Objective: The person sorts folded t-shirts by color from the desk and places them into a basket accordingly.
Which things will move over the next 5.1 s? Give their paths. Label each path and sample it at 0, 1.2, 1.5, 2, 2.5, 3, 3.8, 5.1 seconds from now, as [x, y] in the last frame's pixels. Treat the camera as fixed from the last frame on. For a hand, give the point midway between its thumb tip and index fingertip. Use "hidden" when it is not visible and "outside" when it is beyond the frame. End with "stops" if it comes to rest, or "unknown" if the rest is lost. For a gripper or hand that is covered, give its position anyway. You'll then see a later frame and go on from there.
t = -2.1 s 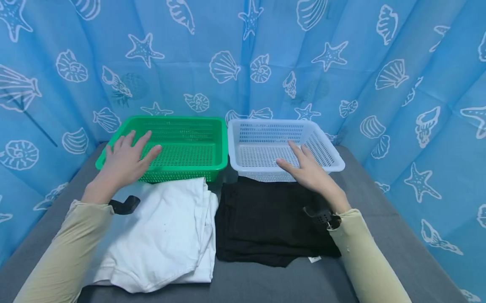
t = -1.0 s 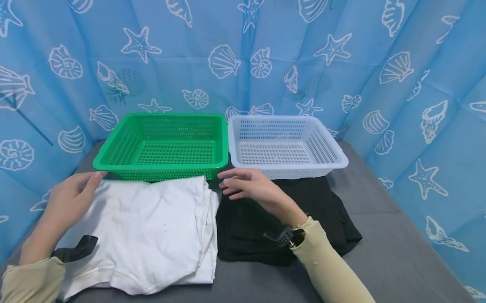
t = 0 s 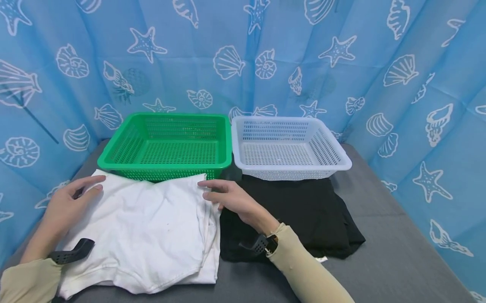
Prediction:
white folded t-shirt with visible neckline: [146, 231] [142, 232] [141, 231] [140, 234] [139, 234] [139, 233] [143, 223] [163, 162]
left hand: [106, 181] [115, 189] [113, 189] [118, 195] [120, 199] [117, 211] [113, 196] [126, 141]
right hand: [206, 190] [204, 190] [201, 191] [193, 206] [193, 210] [197, 204] [204, 194] [223, 145]

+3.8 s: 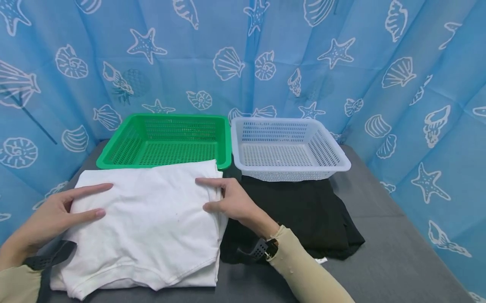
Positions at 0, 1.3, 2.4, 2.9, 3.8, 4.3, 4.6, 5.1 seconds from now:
white folded t-shirt with visible neckline: [143, 224] [163, 163] [162, 135] [168, 150] stops
white folded t-shirt with small stains: [194, 278] [194, 278] [194, 278] [194, 278] [194, 278] [148, 234] stops
left hand: [112, 197] [125, 142] [142, 116] [130, 129] [116, 199] [120, 199] [119, 205] [113, 205]
right hand: [204, 195] [223, 146] [212, 128] [218, 136] [211, 194] [206, 197] [206, 201] [204, 206]

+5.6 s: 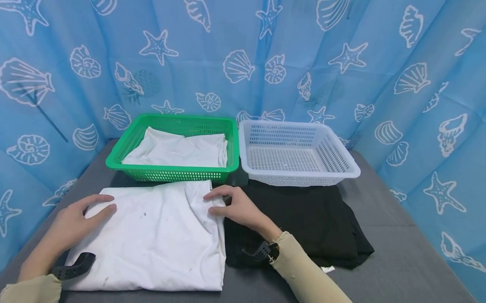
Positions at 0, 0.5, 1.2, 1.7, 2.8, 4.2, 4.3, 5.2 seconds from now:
white folded t-shirt with small stains: [152, 236] [152, 235] [153, 227] [152, 230] [152, 228] [163, 222] stops
right hand: [212, 206] [212, 217] [212, 208] [207, 213] [200, 219] [212, 201] [213, 201] [210, 215]

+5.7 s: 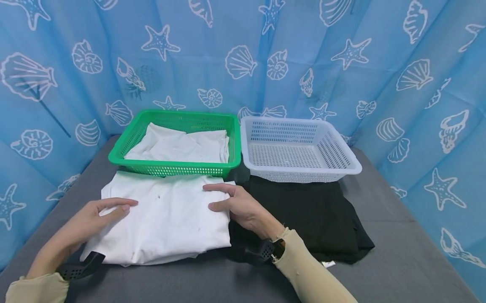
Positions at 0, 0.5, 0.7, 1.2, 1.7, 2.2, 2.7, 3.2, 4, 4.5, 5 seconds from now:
white folded t-shirt with small stains: [163, 216] [163, 216] [165, 217] [165, 216] [167, 215] [165, 214] [158, 211] [153, 210] [177, 200] [187, 184] [185, 157]
left hand: [138, 203] [133, 196] [132, 196] [131, 190] [129, 185] [121, 182] [109, 183] [104, 180] [142, 191] [143, 186] [142, 143]
right hand: [210, 199] [212, 198] [214, 197] [215, 201] [216, 198] [217, 194] [217, 192] [208, 195] [206, 181] [232, 166] [242, 144]

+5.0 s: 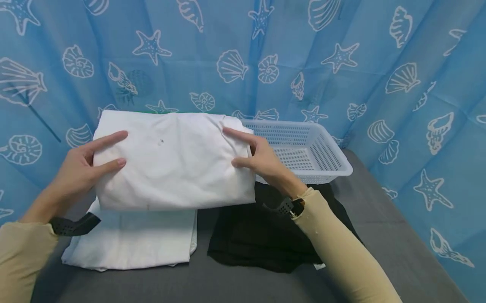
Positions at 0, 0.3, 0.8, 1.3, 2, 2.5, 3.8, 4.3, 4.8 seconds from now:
white folded t-shirt with small stains: [174, 161] [175, 141] [167, 123] [168, 147] stops
small plain white folded t-shirt: [135, 237] [135, 237] [135, 237] [135, 237] [135, 237] [135, 237] [138, 229] [143, 229] [149, 226]
left hand: [131, 147] [138, 119] [135, 102] [127, 122] [106, 192] [112, 196] [133, 206] [136, 208] [136, 203]
right hand: [232, 147] [230, 133] [217, 118] [225, 138] [202, 194] [193, 203] [191, 213] [192, 214] [196, 210]

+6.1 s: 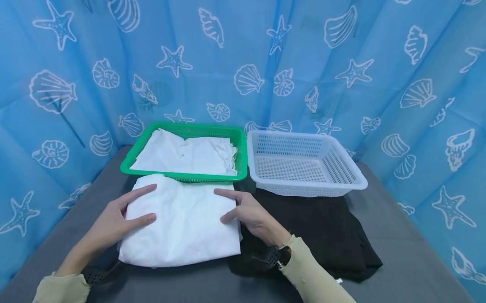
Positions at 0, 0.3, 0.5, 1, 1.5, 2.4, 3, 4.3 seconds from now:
small plain white folded t-shirt: [181, 222] [187, 215] [189, 202] [196, 162] [192, 141] [186, 152] stops
left hand: [161, 199] [162, 191] [162, 177] [168, 146] [165, 125] [233, 175] [264, 207] [273, 220]
right hand: [223, 206] [231, 199] [235, 186] [238, 152] [230, 133] [270, 184] [338, 208] [331, 215]

